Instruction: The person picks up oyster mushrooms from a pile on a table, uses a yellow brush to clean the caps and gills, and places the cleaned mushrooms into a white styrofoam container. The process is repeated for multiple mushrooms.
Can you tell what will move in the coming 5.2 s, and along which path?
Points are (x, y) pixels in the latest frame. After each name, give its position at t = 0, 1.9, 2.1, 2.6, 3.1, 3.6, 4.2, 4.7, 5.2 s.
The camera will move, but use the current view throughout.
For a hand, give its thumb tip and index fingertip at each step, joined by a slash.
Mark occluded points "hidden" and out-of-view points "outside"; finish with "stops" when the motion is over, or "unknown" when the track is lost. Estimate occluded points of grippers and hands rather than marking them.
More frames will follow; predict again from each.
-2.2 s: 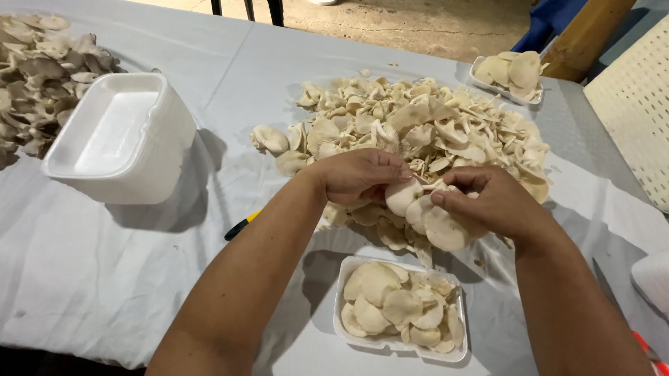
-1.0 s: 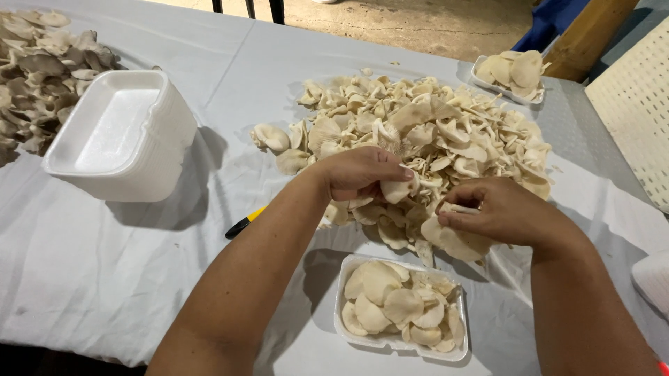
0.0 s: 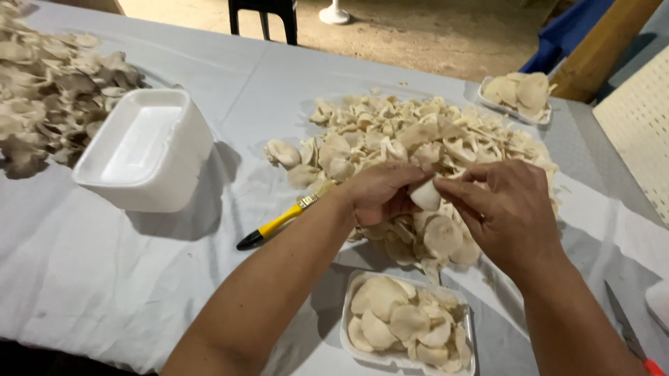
large round oyster mushroom: (425, 194) (425, 203) (432, 207) (432, 202) (396, 195) (406, 183) (420, 165) (418, 160) (418, 157)
dimpled oyster mushroom: (442, 235) (442, 235) (442, 235) (442, 235) (442, 232) (448, 200) (457, 144) (454, 129) (479, 134)
medium cream oyster mushroom: (467, 249) (467, 249) (467, 249) (467, 249) (467, 249) (463, 235) (476, 181) (487, 136) (494, 158)
left hand: (431, 170)/(435, 179) (429, 183)/(431, 198) (434, 186)/(438, 202) (437, 182)/(439, 194) (402, 176)/(400, 187) (404, 220)/(401, 221) (475, 182)/(461, 168) (468, 184)/(459, 165) (462, 182)/(459, 179)
right hand: (441, 196)/(437, 182) (600, 342)/(582, 333) (485, 240)/(462, 221) (479, 245)/(469, 241) (448, 213)/(452, 203) (474, 190)/(474, 189) (480, 161)/(475, 170) (480, 169)/(469, 176) (470, 176)/(456, 175)

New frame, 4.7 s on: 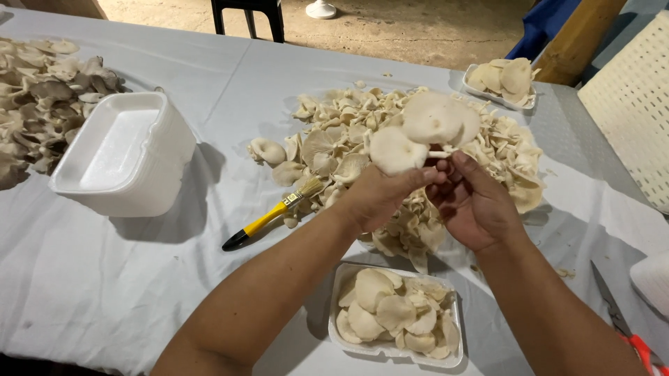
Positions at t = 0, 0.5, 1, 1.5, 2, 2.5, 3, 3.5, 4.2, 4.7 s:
large round oyster mushroom: (397, 150) (397, 148) (389, 139) (400, 130) (396, 129) (386, 133) (362, 149) (377, 185) (368, 188) (355, 178)
dimpled oyster mushroom: (434, 118) (458, 121) (438, 130) (446, 141) (436, 138) (425, 133) (395, 153) (411, 196) (398, 192) (384, 177)
medium cream oyster mushroom: (466, 123) (474, 145) (470, 147) (473, 152) (465, 158) (455, 150) (426, 167) (439, 211) (439, 215) (465, 195)
left hand: (446, 172)/(439, 153) (441, 171)/(440, 168) (418, 157)/(418, 157) (423, 169)/(412, 147) (429, 166)/(419, 144) (433, 160)/(422, 148) (398, 182)/(388, 172) (410, 223)/(399, 212) (408, 220)/(407, 209) (395, 202)/(389, 200)
right hand: (463, 157)/(451, 164) (452, 165)/(439, 164) (436, 168)/(437, 161) (439, 173)/(436, 163) (429, 175)/(426, 167) (428, 171)/(430, 164) (405, 187)/(408, 182) (410, 234)/(415, 218) (419, 233)/(418, 217) (450, 213)/(456, 210)

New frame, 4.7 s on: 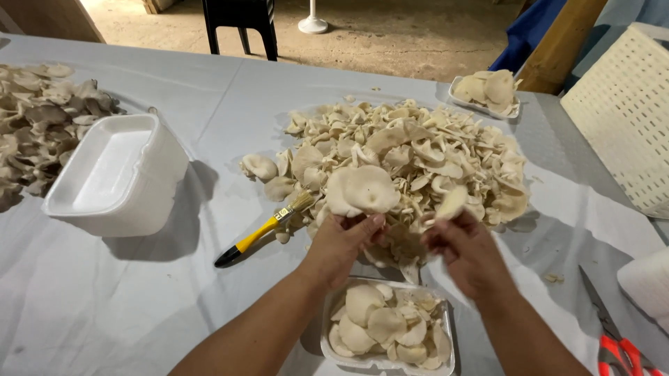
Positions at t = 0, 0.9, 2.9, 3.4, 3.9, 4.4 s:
yellow-handled brush: (266, 228) (266, 228) outside outside outside (550, 333)
large round oyster mushroom: (343, 191) (355, 196) outside outside outside (354, 189)
dimpled oyster mushroom: (371, 189) (388, 202) outside outside outside (394, 201)
medium cream oyster mushroom: (452, 204) hidden (399, 232) stops
left hand: (382, 213)/(377, 212) (391, 230)/(386, 221) outside outside outside (385, 234)/(390, 229)
right hand: (438, 222)/(443, 218) (430, 230)/(428, 228) outside outside outside (567, 338)/(554, 327)

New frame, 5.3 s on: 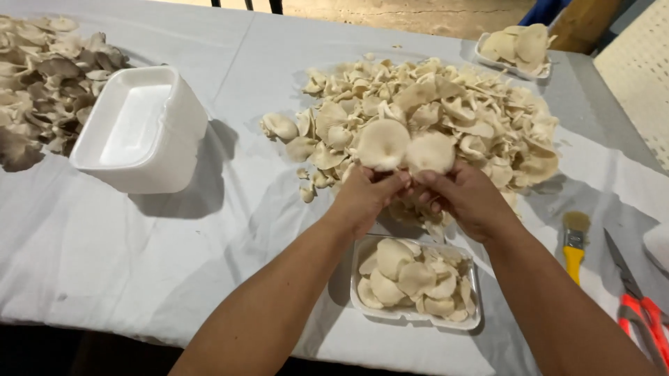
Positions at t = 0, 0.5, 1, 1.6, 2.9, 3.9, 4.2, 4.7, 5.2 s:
large round oyster mushroom: (383, 144) (385, 147) (363, 142) (368, 143) (378, 144) (389, 147) (369, 137) (304, 105) (290, 104)
dimpled oyster mushroom: (430, 155) (442, 165) (467, 147) (454, 155) (388, 207) stops
thin pale oyster mushroom: hidden hidden hidden hidden hidden (495, 142) (462, 240) (437, 254) hidden
left hand: (414, 173)/(410, 172) (395, 153)/(395, 160) (374, 149)/(378, 149) (379, 152)/(382, 150) (388, 150)/(382, 148) (394, 163)/(398, 157) (374, 146)/(375, 139) (311, 113)/(311, 118) (295, 109)/(296, 115)
right hand: (427, 173)/(425, 177) (439, 171)/(441, 165) (460, 159)/(467, 144) (460, 163)/(470, 142) (425, 177)/(422, 173) (476, 155)/(470, 152) (480, 224)/(462, 223) (448, 258)/(446, 267) (343, 197)/(345, 198)

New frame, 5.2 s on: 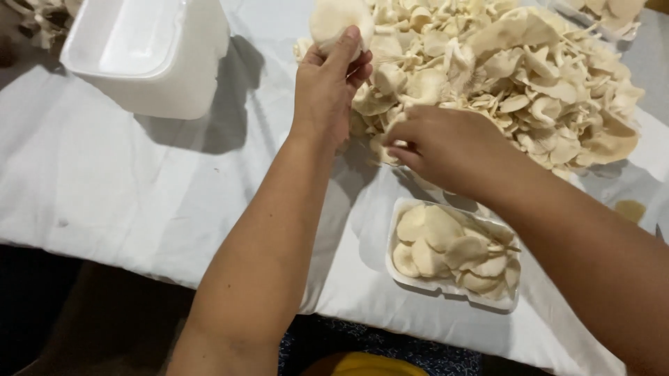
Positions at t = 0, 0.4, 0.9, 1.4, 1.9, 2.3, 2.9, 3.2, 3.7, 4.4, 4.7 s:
yellow-handled brush: (629, 212) (629, 212) (629, 212) (629, 212) (629, 212) (629, 212) (629, 212) outside outside outside outside
large round oyster mushroom: (341, 24) (323, 24) (362, 26) (443, 96) (428, 112) stops
small round oyster mushroom: hidden hidden (401, 115) (585, 203) (612, 370) outside outside outside outside outside outside
left hand: (353, 30)/(349, 39) (334, 29)/(330, 45) (370, 41)/(367, 49) (438, 112)/(418, 116) (509, 236)/(515, 255) outside outside outside outside outside outside
right hand: (393, 151)/(391, 153) (383, 135)/(391, 142) (413, 107)/(416, 111) (606, 199)/(611, 196) outside/(611, 370) outside outside/(649, 275) (649, 276)/(629, 269) outside/(667, 341) outside outside

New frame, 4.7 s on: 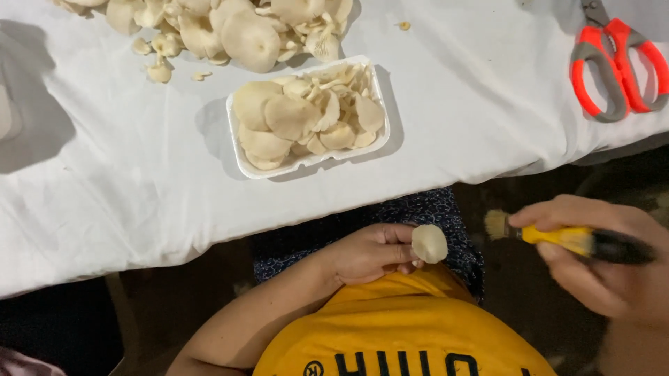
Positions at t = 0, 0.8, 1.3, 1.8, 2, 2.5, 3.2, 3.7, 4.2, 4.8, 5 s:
yellow-handled brush: (559, 237) (539, 260) (544, 259) (504, 266) (519, 247) (474, 263) (475, 253) (498, 239) (507, 208) (550, 44) (539, 32)
small round oyster mushroom: (429, 243) (427, 242) (420, 229) (414, 220) (415, 216) (412, 212) (415, 216) (417, 217) (415, 216) (393, 239) (284, 150)
left hand: (417, 254)/(435, 250) (417, 253)/(433, 251) (410, 238)/(425, 237) (409, 228)/(421, 230) (412, 227)/(424, 224) (410, 223)/(426, 220) (414, 226)/(426, 222) (414, 227)/(426, 225) (411, 228)/(423, 226) (379, 250)/(393, 246) (288, 183)/(298, 164)
right hand: (544, 248)/(528, 228) (526, 272)/(518, 250) (537, 272)/(535, 254) (454, 255)/(453, 241) (453, 240)/(461, 225) (425, 238)/(416, 229) (427, 234)/(421, 227) (441, 226)/(434, 216) (470, 244)/(469, 226) (545, 99)/(580, 58) (544, 76)/(577, 36)

